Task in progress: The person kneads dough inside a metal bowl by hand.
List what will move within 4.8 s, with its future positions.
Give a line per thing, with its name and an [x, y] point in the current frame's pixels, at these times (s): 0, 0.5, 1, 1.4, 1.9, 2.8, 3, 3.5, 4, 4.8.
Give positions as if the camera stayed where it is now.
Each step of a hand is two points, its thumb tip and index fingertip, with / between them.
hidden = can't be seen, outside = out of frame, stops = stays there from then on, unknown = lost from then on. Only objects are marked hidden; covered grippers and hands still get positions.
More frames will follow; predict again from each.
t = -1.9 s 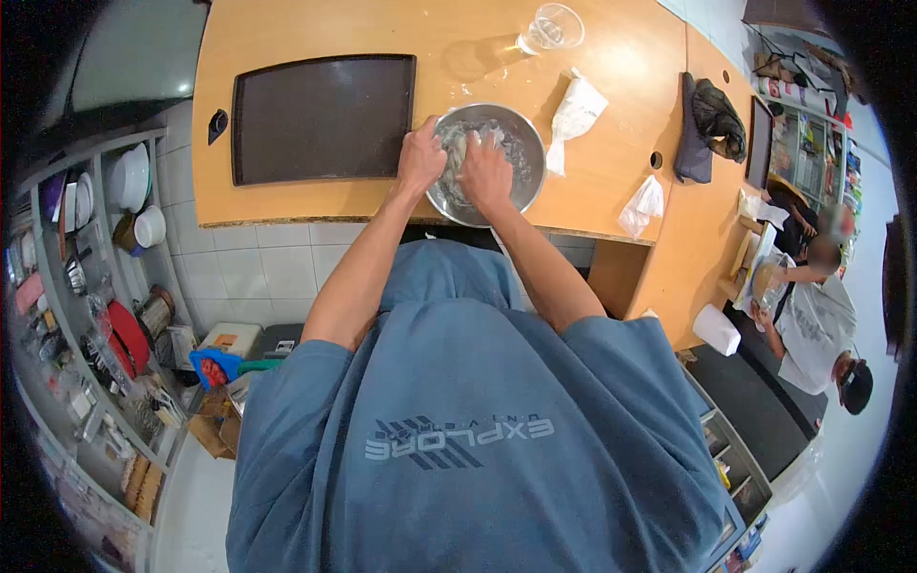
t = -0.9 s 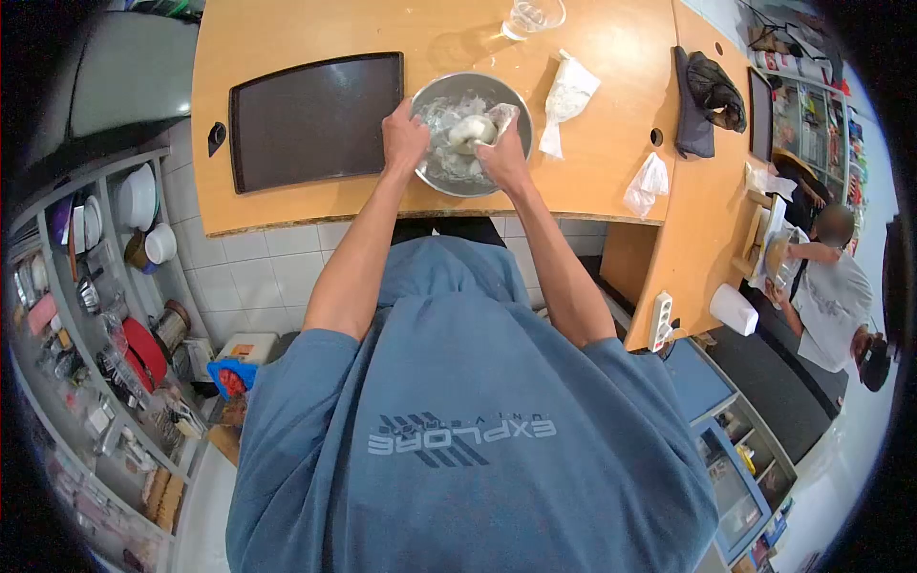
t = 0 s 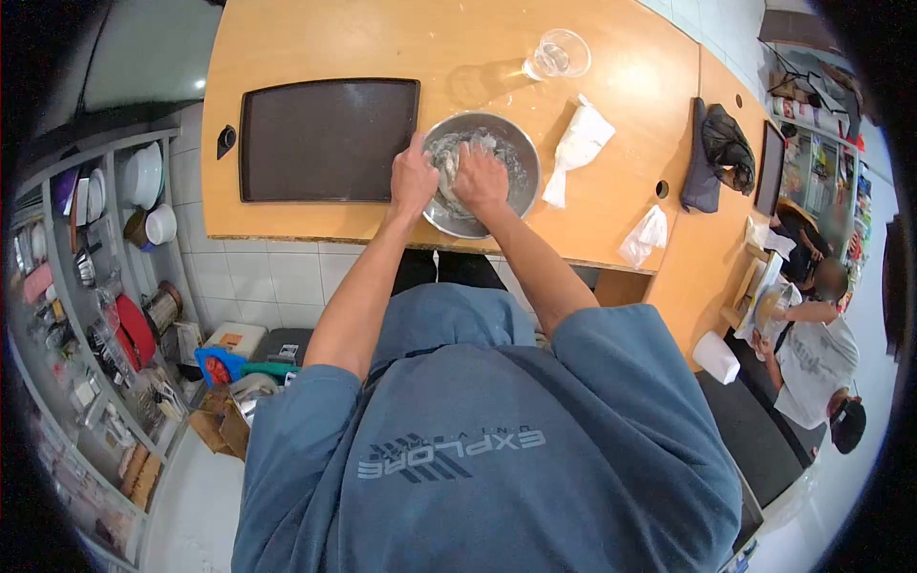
pale dough lump: [458, 178] [469, 175] [490, 171] [481, 185] [467, 172] [487, 196] [492, 187] [479, 190] [469, 187] [480, 194]
right hand: [453, 168]/[464, 148] [466, 185]/[482, 148] [484, 190]/[507, 149] [472, 183]/[489, 158] [454, 172]/[467, 149] [487, 210]/[499, 168] [490, 202]/[502, 169] [471, 191]/[477, 175] [463, 166]/[464, 151] [469, 186]/[482, 179]

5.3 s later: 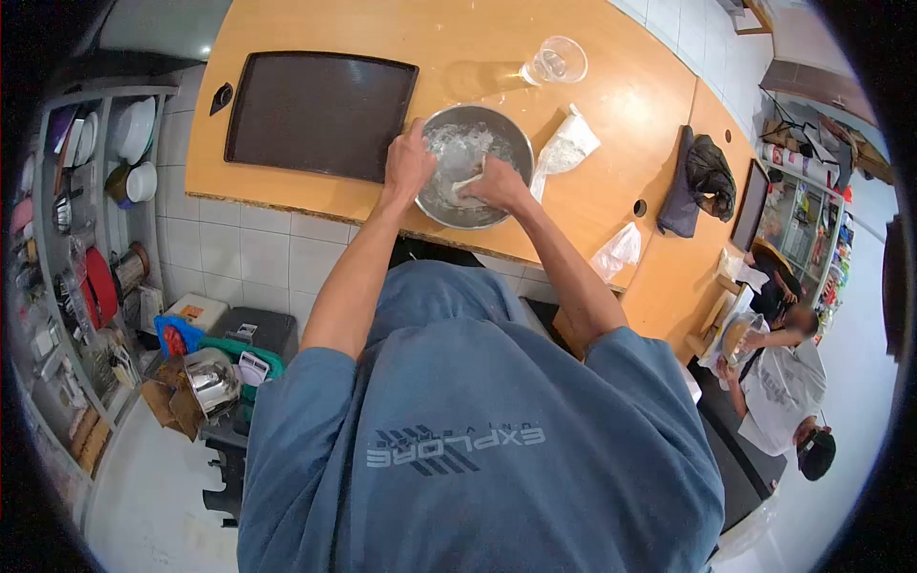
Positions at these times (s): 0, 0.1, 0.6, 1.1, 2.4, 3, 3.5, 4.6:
pale dough lump: [471, 186] [473, 189] [464, 179] [453, 170] [446, 184] [454, 180] [450, 189] [450, 171]
right hand: [462, 195]/[478, 165] [468, 202]/[474, 174] [456, 178]/[463, 148] [445, 167]/[452, 143] [438, 178]/[443, 161] [449, 156]/[452, 148] [444, 201]/[457, 173] [441, 169]/[450, 145]

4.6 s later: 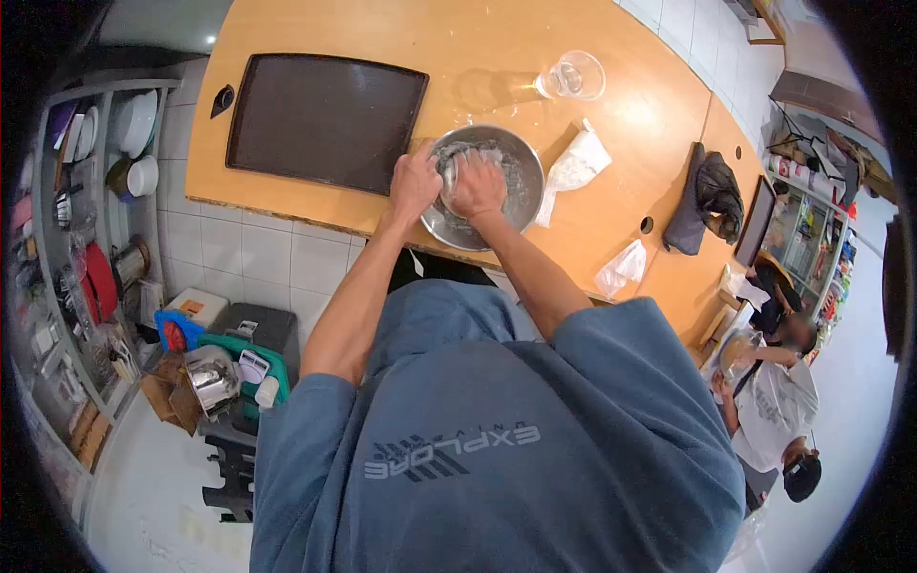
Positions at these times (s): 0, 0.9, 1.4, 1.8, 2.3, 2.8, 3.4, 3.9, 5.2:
pale dough lump: [458, 186] [463, 198] [457, 195] [458, 191] [455, 198] [480, 168] [472, 164] [467, 173] [465, 217]
right hand: [449, 184]/[458, 158] [457, 192]/[471, 176] [452, 189]/[461, 174] [451, 168]/[464, 170] [473, 212]/[477, 180] [472, 181]/[495, 162] [463, 160]/[483, 152] [463, 174]/[479, 154] [456, 226]/[473, 193]

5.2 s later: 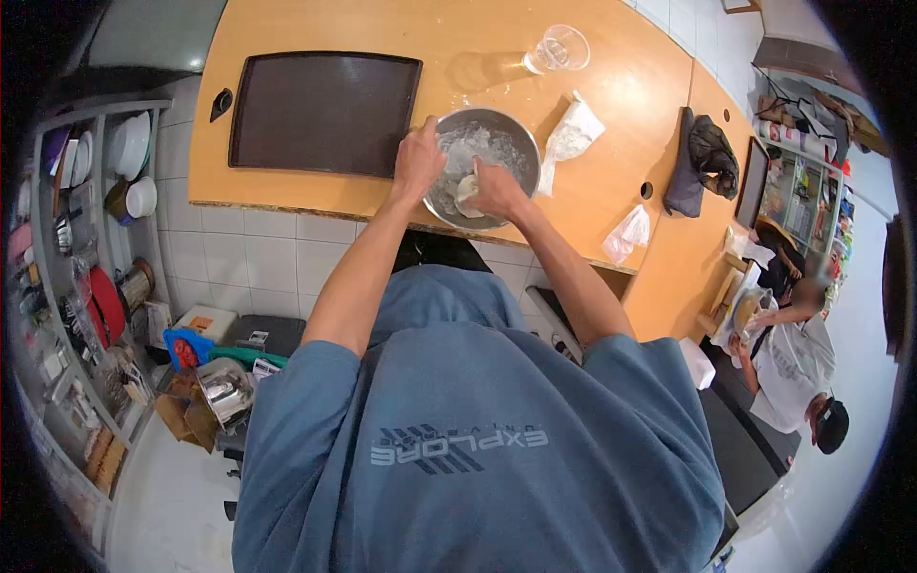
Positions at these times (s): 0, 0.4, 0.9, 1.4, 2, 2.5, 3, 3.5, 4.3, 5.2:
pale dough lump: [470, 192] [472, 173] [464, 179] [457, 169] [457, 168] [448, 176] [449, 166] [452, 173] [461, 166] [455, 165]
left hand: [435, 145]/[434, 129] [435, 146]/[435, 128] [438, 142]/[436, 129] [437, 143]/[438, 127] [438, 126]/[440, 107] stops
right hand: [462, 201]/[475, 169] [461, 177]/[483, 150] [456, 172]/[472, 152] [449, 157]/[466, 141] [462, 140]/[474, 129] [448, 175]/[460, 159] [446, 152]/[459, 138] [454, 155]/[460, 149] [464, 173]/[471, 154] [455, 155]/[461, 146]

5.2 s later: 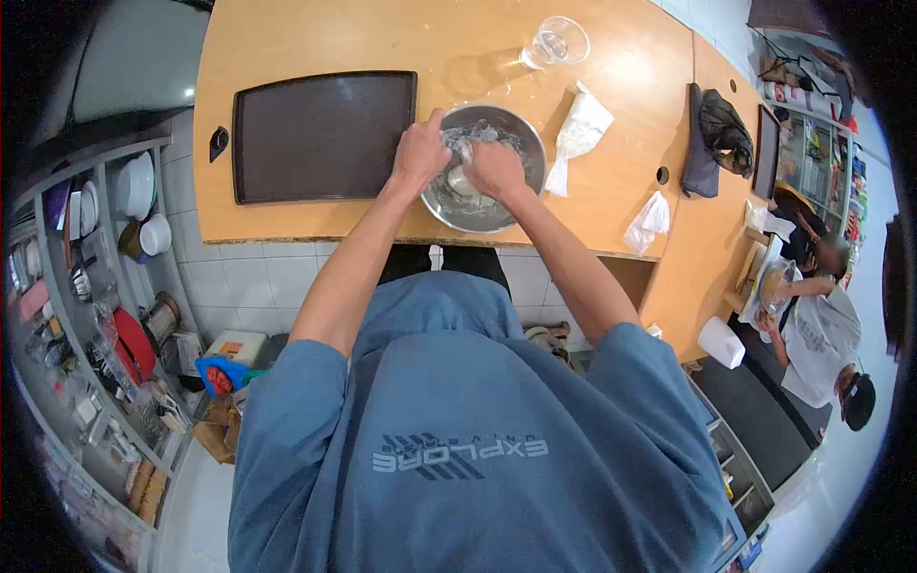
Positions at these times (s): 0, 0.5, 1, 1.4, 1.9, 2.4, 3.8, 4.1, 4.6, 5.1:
pale dough lump: [466, 176] [461, 179] [461, 177] [465, 183] [463, 186] [462, 180] [458, 191] [484, 161] [479, 176] [476, 180]
right hand: [464, 167]/[469, 156] [459, 174]/[469, 151] [460, 157]/[467, 149] [476, 154]/[483, 146] [456, 179]/[462, 166] [447, 160]/[462, 152] [477, 202]/[463, 177] [478, 169]/[480, 141] [482, 175]/[488, 148] [488, 176]/[473, 148]

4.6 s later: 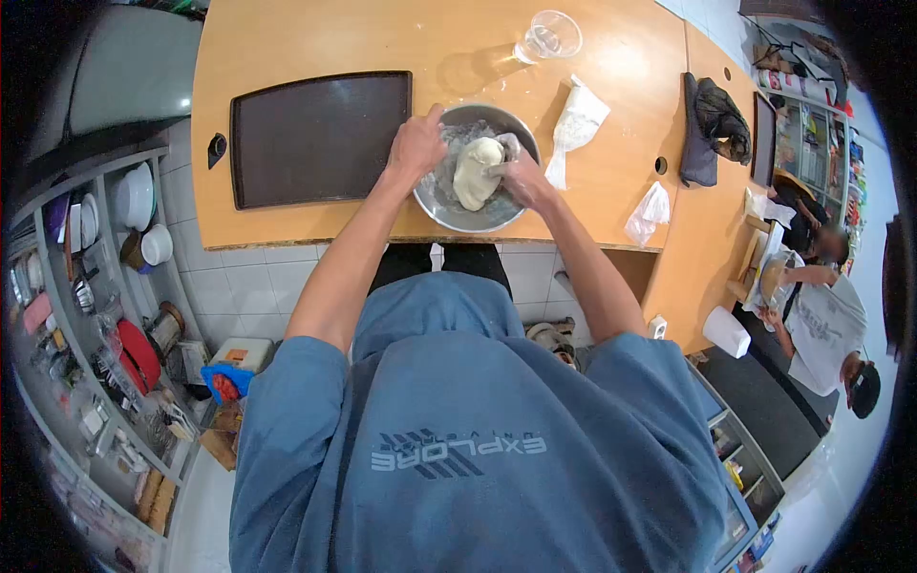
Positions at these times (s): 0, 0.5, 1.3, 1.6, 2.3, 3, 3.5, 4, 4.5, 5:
pale dough lump: [477, 172] [475, 176] [476, 183] [463, 182] [460, 176] [454, 187] [447, 180] [448, 176] [461, 195] [454, 190]
right hand: [481, 170]/[485, 143] [486, 172]/[470, 144] [464, 147]/[471, 148] [455, 169]/[464, 162] [448, 158]/[459, 150] [442, 182]/[449, 171] [438, 170]/[445, 156] [438, 157]/[447, 144] [445, 170]/[458, 162] [445, 176]/[454, 165]

